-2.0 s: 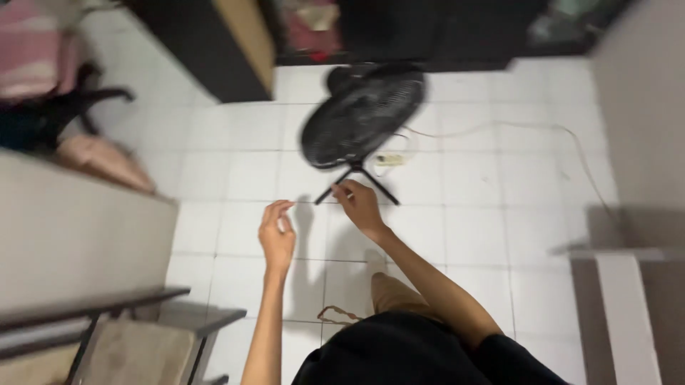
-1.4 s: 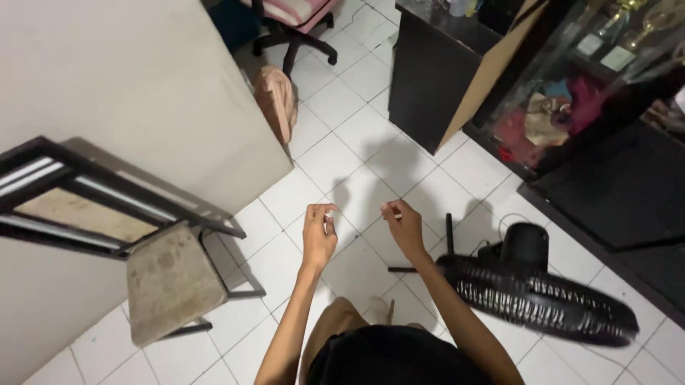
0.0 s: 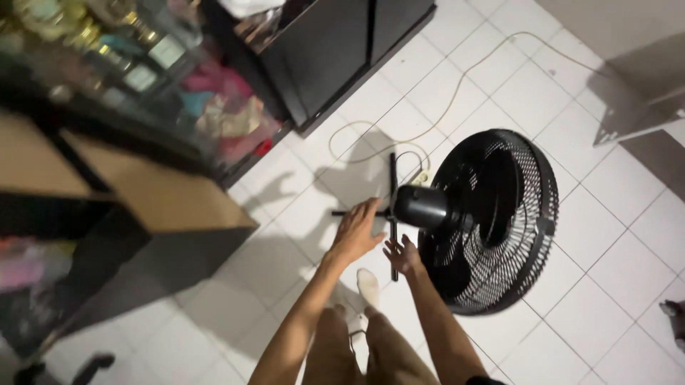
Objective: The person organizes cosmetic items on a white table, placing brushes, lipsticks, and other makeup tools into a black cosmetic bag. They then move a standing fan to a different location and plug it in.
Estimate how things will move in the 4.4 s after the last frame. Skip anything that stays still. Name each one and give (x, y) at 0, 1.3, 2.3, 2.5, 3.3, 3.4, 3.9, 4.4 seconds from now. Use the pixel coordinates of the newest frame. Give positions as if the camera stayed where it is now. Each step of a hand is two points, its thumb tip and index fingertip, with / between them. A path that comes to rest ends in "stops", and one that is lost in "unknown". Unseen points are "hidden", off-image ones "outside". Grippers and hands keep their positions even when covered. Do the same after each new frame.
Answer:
black standing fan: (471, 217) (529, 357) outside outside outside outside outside outside
left hand: (384, 235)/(378, 197) (465, 362)/(485, 297) outside outside outside outside outside outside
right hand: (401, 231)/(400, 227) (487, 316)/(468, 283) outside outside outside outside outside outside

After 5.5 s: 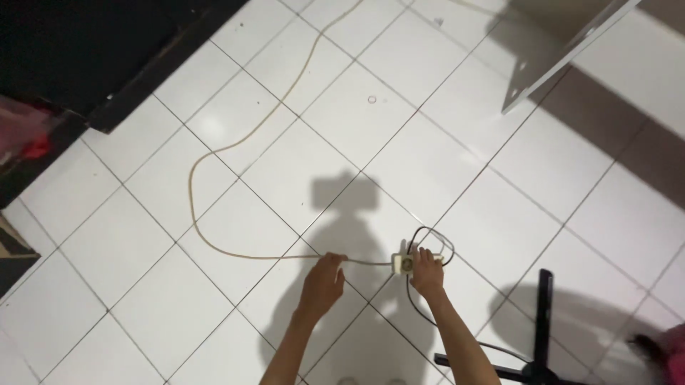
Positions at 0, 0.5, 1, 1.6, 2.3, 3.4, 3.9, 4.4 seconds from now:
black standing fan: (537, 364) (537, 364) (537, 364) (537, 364) (537, 364) (537, 364) (537, 364) outside
cream power strip with cord: (413, 263) (411, 258) hidden hidden hidden hidden hidden outside
left hand: (339, 269)/(344, 258) (347, 286)/(341, 253) (343, 272)/(346, 263) unknown
right hand: (410, 279)/(414, 242) (396, 271)/(410, 246) outside unknown

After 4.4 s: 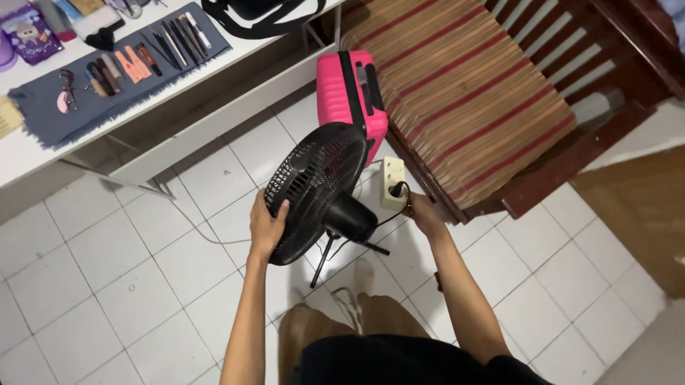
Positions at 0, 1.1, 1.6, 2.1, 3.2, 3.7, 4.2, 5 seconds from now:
black standing fan: (323, 201) (361, 195) (396, 170) (470, 129) (469, 113) (469, 113) (469, 113) hidden
cream power strip with cord: (393, 183) (418, 181) (472, 169) (532, 136) (492, 105) (492, 105) (492, 105) hidden
left hand: (285, 201)/(264, 187) (348, 198)/(318, 167) (381, 166)/(349, 143) (473, 128)/(422, 114) (515, 95)/(520, 70) (487, 112)/(478, 101) (390, 251)/(375, 246) outside
right hand: (402, 183)/(392, 191) (432, 180)/(420, 186) (490, 165)/(477, 167) (544, 132)/(536, 135) (568, 83)/(556, 87) (495, 89)/(490, 100) (368, 217)/(368, 224) outside

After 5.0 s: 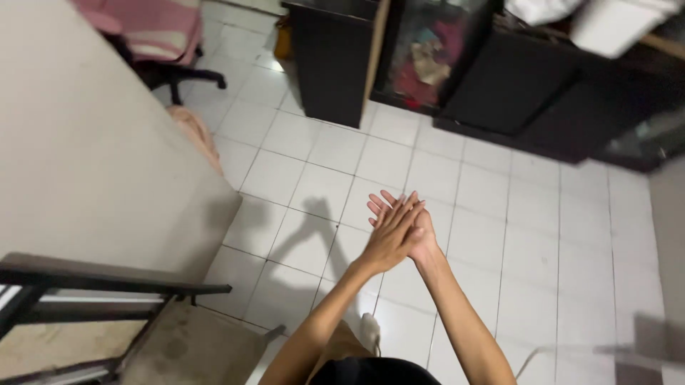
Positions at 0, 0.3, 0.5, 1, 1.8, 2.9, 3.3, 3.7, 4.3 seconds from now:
left hand: (420, 231)/(421, 203) (341, 160)/(334, 146) (323, 150)/(318, 141) (353, 157)/(348, 149) (383, 169)/(377, 162) (313, 117)/(315, 115) (339, 87)/(340, 84) (273, 106)/(273, 105) (175, 121)/(180, 131)
right hand: (415, 195)/(383, 192) (379, 134)/(357, 138) (362, 122)/(358, 130) (383, 128)/(378, 128) (446, 126)/(444, 130) (369, 105)/(368, 107) (384, 85)/(381, 92) (343, 63)/(341, 66) (291, 97)/(288, 102)

